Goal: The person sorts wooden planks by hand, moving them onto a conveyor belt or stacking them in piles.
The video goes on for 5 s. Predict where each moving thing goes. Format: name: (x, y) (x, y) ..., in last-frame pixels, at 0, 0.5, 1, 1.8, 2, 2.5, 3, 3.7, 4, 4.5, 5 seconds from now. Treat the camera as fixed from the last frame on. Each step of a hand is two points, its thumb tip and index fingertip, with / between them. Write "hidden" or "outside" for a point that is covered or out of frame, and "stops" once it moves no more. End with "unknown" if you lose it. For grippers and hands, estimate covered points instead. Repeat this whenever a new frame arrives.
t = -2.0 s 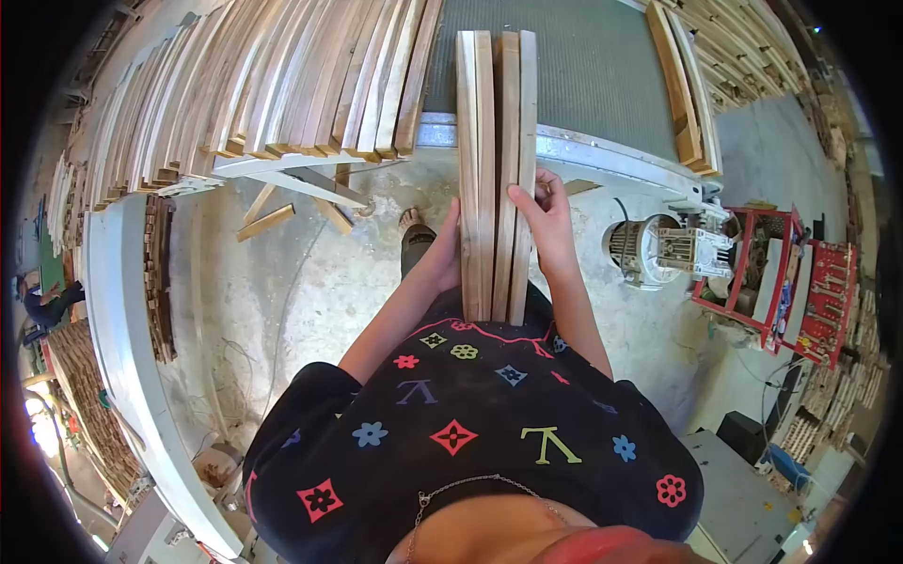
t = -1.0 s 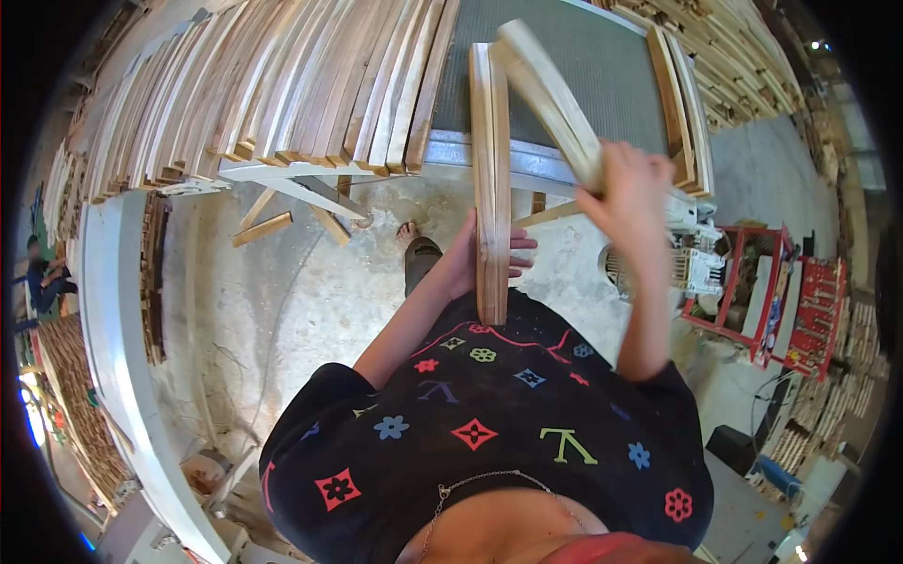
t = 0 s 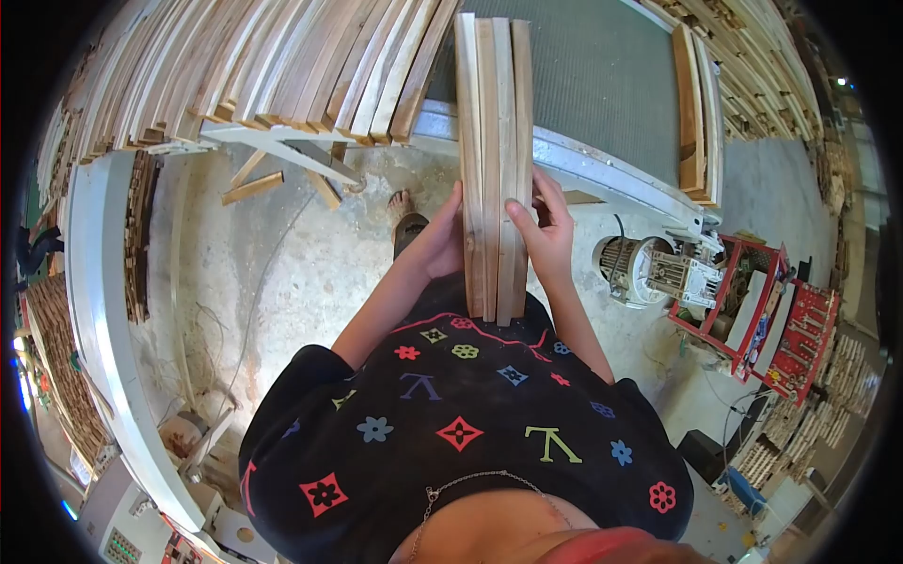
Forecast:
bundle of wooden planks: (495, 169) (495, 167) (505, 161) (495, 168) (483, 178) (495, 178) (481, 167) (507, 160) (496, 139) (435, 47) (435, 47)
left hand: (456, 179)/(503, 194) (454, 199)/(494, 209) (454, 206)/(497, 221) (455, 207)/(502, 227) (448, 206)/(509, 217) (452, 198)/(510, 212) (443, 160)/(509, 174) (470, 184)/(511, 192) (482, 174)/(513, 179) (427, 188)/(472, 203) (502, 216)/(523, 231)
right hand: (511, 206)/(529, 166) (513, 203)/(517, 178) (579, 213)/(547, 181) (523, 193)/(526, 144) (622, 186)/(614, 159) (527, 164)/(508, 146) (490, 140)/(508, 113) (542, 96)/(565, 104) (468, 145)/(523, 106) (516, 30)/(547, 32) (674, 127)/(713, 134)

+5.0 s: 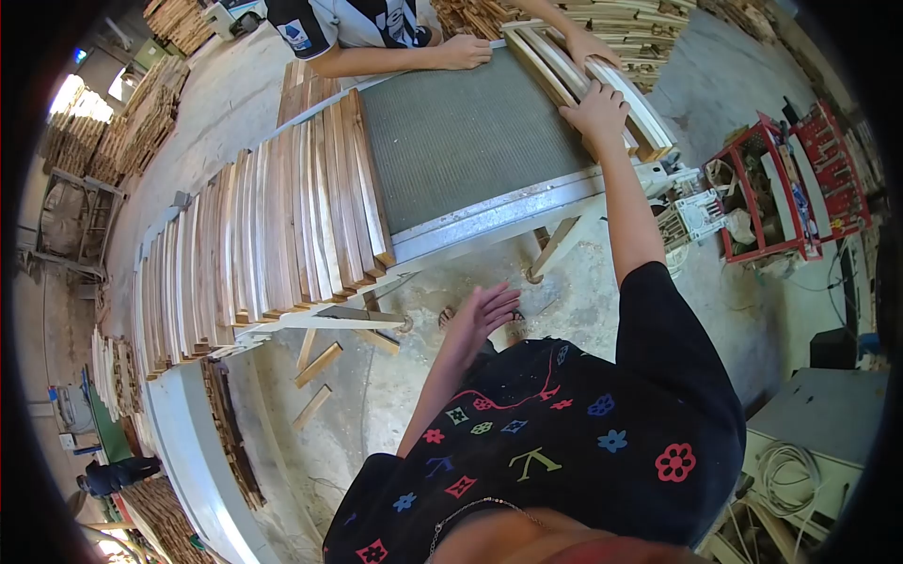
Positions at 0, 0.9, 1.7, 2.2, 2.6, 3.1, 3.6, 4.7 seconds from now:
bundle of wooden planks: (576, 87) (499, 257) (496, 248) (489, 239) (486, 238) (487, 228) (482, 231) (488, 235)
left hand: (477, 285)/(508, 285) (469, 273)/(520, 262) (442, 285)/(453, 282) (454, 251)/(406, 223) (428, 194)/(415, 176) (455, 270)/(466, 249) (459, 291)/(433, 259) (462, 295)/(482, 282)
right hand: (567, 110)/(598, 85) (514, 273)/(525, 241) (505, 287)/(503, 254) (505, 279)/(501, 248) (501, 271)/(498, 242) (503, 270)/(499, 240) (507, 272)/(501, 252) (501, 273)/(502, 231)

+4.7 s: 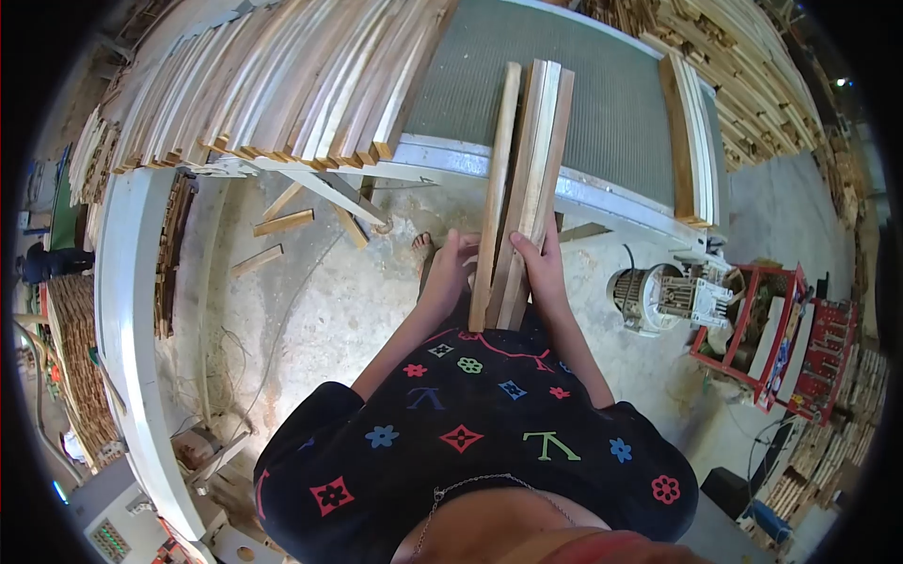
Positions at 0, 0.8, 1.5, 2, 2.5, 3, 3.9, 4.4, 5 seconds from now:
bundle of wooden planks: (525, 195) (525, 213) (548, 201) (553, 181) (537, 190) (515, 197) (554, 184) (543, 198) (533, 206)
left hand: (462, 235)/(486, 233) (474, 239)/(537, 264) (487, 197)/(543, 206) (481, 145)/(541, 148) (483, 170)/(546, 182) (472, 239)/(514, 249) (511, 221)/(559, 235) (514, 221)/(556, 232) (498, 233)/(541, 246)
right hand: (514, 237)/(537, 199) (466, 225)/(476, 173) (609, 204)/(589, 171) (573, 262)/(608, 159) (639, 245)/(633, 166) (501, 239)/(484, 214) (574, 124)/(571, 133) (554, 154)/(565, 155) (552, 199)/(560, 179)

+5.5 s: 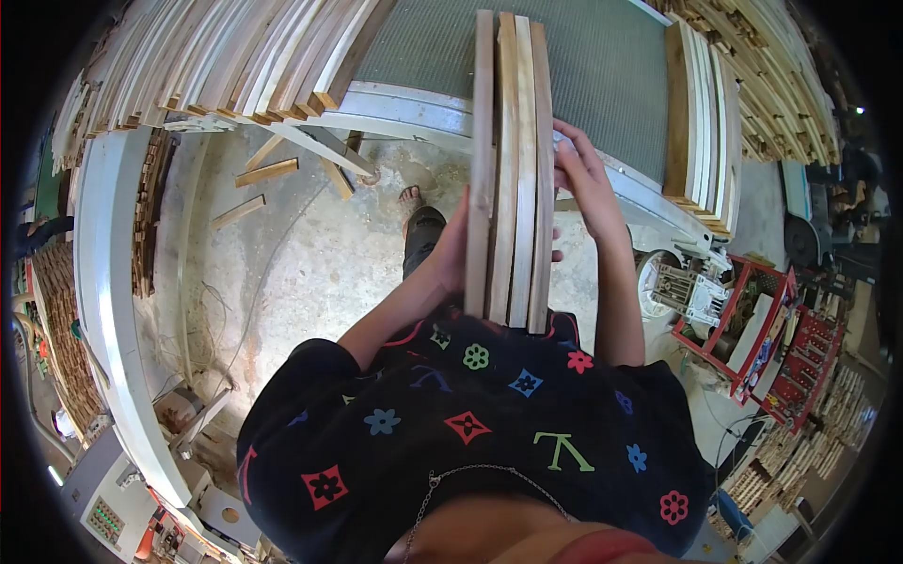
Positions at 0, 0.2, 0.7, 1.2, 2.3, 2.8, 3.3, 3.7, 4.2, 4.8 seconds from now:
bundle of wooden planks: (512, 169) (528, 169) (541, 149) (547, 148) (539, 175) (525, 173) (516, 168) (493, 129) outside (384, 9)
curved pale wooden plank: hidden hidden hidden hidden (621, 231) (587, 193) (541, 177) (516, 123) (427, 8) (321, 155)
left hand: (468, 181)/(544, 202) (452, 133)/(538, 139) (459, 87)/(533, 92) (460, 86)/(543, 87) (492, 174)/(544, 189) (483, 185)/(542, 205) (473, 183)/(521, 196) (454, 148)/(505, 165) (383, 178)/(422, 182) (342, 238)/(373, 231)
right hand: (558, 144)/(549, 123) (580, 166)/(567, 125) (598, 129)/(564, 96) (658, 180)/(652, 113) (717, 307)/(619, 241) (598, 274)/(573, 234) (532, 247)/(559, 193) (465, 148)/(522, 82) outside (383, 184)/(365, 166)

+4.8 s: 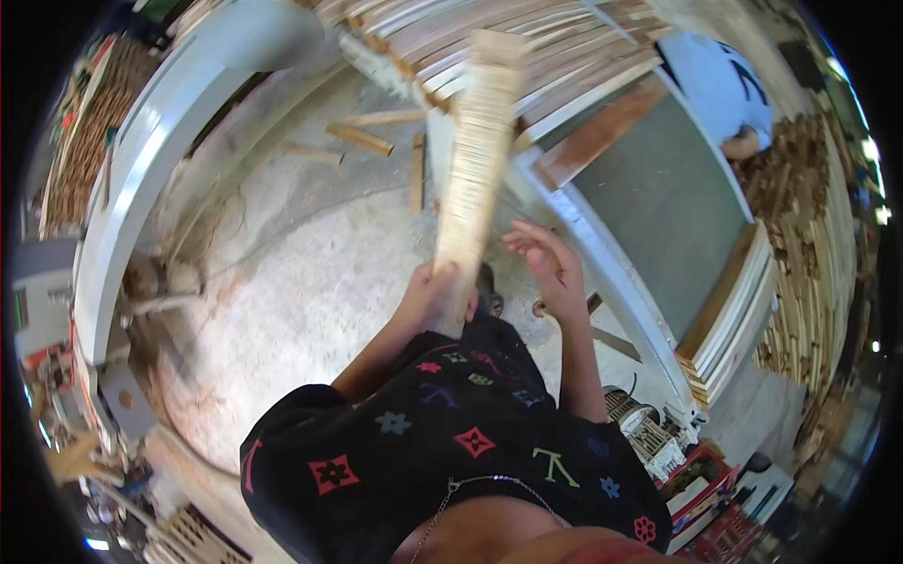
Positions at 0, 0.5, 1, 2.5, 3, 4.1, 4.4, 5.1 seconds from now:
bundle of wooden planks: (727, 296) (727, 296) (727, 296) (597, 317) (606, 320) (633, 178) (606, 132) (606, 132)
bundle of wooden planks: (751, 317) (751, 317) (751, 317) (751, 317) (751, 317) (751, 317) (751, 317) (677, 351)
curved pale wooden plank: (474, 183) (372, 162) hidden hidden hidden hidden hidden hidden
left hand: (449, 263)/(470, 273) (303, 206)/(325, 192) (420, 290)/(420, 301) (569, 315)/(585, 342) (563, 305)/(599, 352) (532, 274)/(551, 298) (466, 280)/(460, 285) (604, 353)/(609, 384)
right hand: (526, 251)/(516, 225) (597, 169)/(625, 166) (621, 127)/(622, 118) (619, 345)/(633, 328) (559, 366)/(561, 315) (635, 144)/(672, 159) (702, 241)/(722, 243) (653, 357)/(675, 367)

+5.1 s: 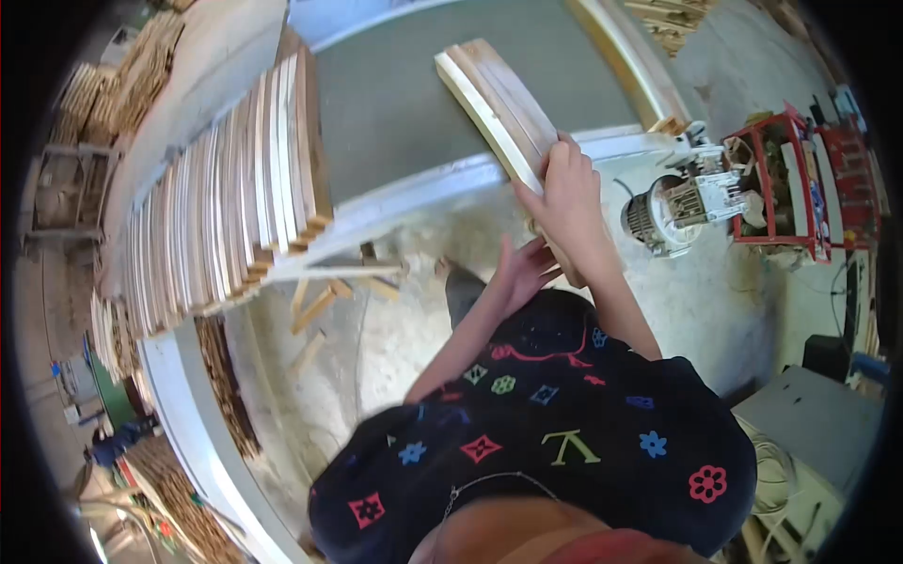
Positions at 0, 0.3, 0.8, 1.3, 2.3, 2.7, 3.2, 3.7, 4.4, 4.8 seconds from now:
bundle of wooden planks: (525, 148) (499, 189) (469, 215) (463, 213) (338, 125) (327, 140) stops
bundle of wooden planks: (635, 63) (635, 63) (635, 63) (635, 63) (635, 63) (614, 50) (551, 135) (523, 181) (524, 205) (495, 207)
left hand: (504, 232)/(558, 234) (499, 230)/(531, 222) (451, 269)/(502, 251) (454, 256)/(498, 238) (399, 257)/(442, 230) (414, 243)/(461, 231) (533, 188)/(591, 202) (504, 207)/(549, 192) (498, 257)/(542, 250) (478, 253)/(519, 244)
right hand: (522, 182)/(550, 155) (518, 188)/(544, 170) (493, 231)/(494, 195) (486, 224)/(484, 194) (313, 114)/(345, 70) (601, 63)/(630, 48) (560, 178)/(598, 131) (528, 210)/(508, 149) (540, 213)/(534, 190) (521, 219)/(512, 190)

